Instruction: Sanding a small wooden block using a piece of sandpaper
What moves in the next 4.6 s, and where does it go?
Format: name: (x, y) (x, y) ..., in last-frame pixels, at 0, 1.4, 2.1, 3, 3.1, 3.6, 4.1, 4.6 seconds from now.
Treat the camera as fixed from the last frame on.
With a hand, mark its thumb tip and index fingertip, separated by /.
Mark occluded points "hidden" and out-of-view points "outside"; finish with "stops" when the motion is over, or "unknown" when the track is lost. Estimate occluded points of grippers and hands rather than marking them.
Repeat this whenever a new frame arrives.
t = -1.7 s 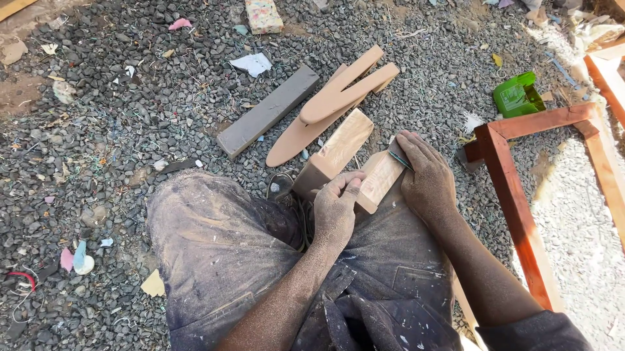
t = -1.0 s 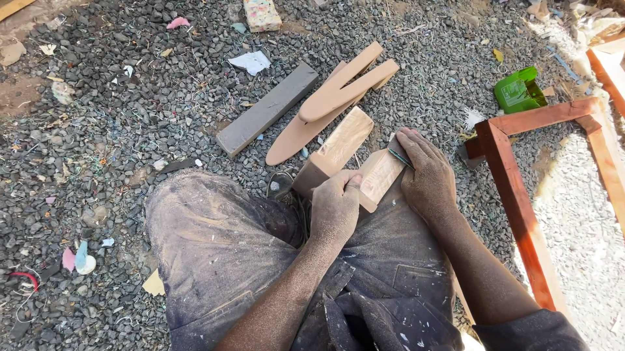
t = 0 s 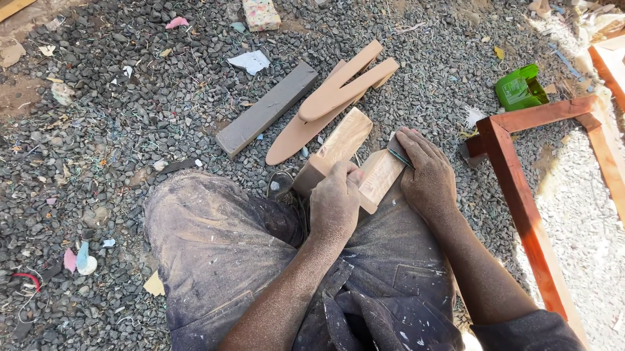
wooden piece with two block ends: (353, 164) (345, 171) (343, 169) (341, 170) (339, 170) (302, 165) (288, 159) (290, 163)
folded teal sandpaper: (398, 150) hidden hidden hidden hidden (329, 138) (328, 138) (367, 139)
left hand: (362, 173)/(360, 175) (377, 183)/(370, 172) (368, 177)/(362, 166) (371, 179)/(358, 167) (375, 181)/(362, 169) (335, 181)/(329, 163) (305, 163)/(308, 159) (304, 173)/(312, 157)
right hand: (418, 171)/(398, 134) (368, 172)/(365, 153) (368, 156)/(364, 153) (356, 152)/(354, 147) (362, 165)/(363, 154) (341, 137)/(332, 149) (328, 154)/(318, 134) (370, 130)/(355, 122)

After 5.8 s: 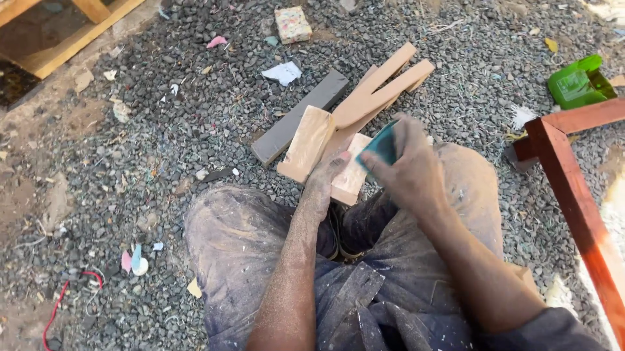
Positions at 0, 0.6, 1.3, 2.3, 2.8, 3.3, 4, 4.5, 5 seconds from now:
folded teal sandpaper: (383, 148) (381, 145) (365, 166) (388, 141) (378, 152) (363, 171) (385, 135) (360, 167) (377, 156)
left hand: (345, 158)/(344, 146) (350, 153)/(350, 142) (347, 149)/(345, 137) (349, 153)/(349, 144) (348, 153)/(344, 149) (340, 150)/(345, 151) (347, 146)/(350, 141) (341, 146)/(347, 134) (344, 145)/(344, 132)
right hand: (360, 154)/(393, 117) (358, 147)/(398, 109) (342, 174)/(377, 128) (361, 144)/(403, 105) (356, 157)/(393, 113) (349, 173)/(376, 134) (362, 136)/(406, 98) (350, 175)/(369, 134) (351, 153)/(381, 129)

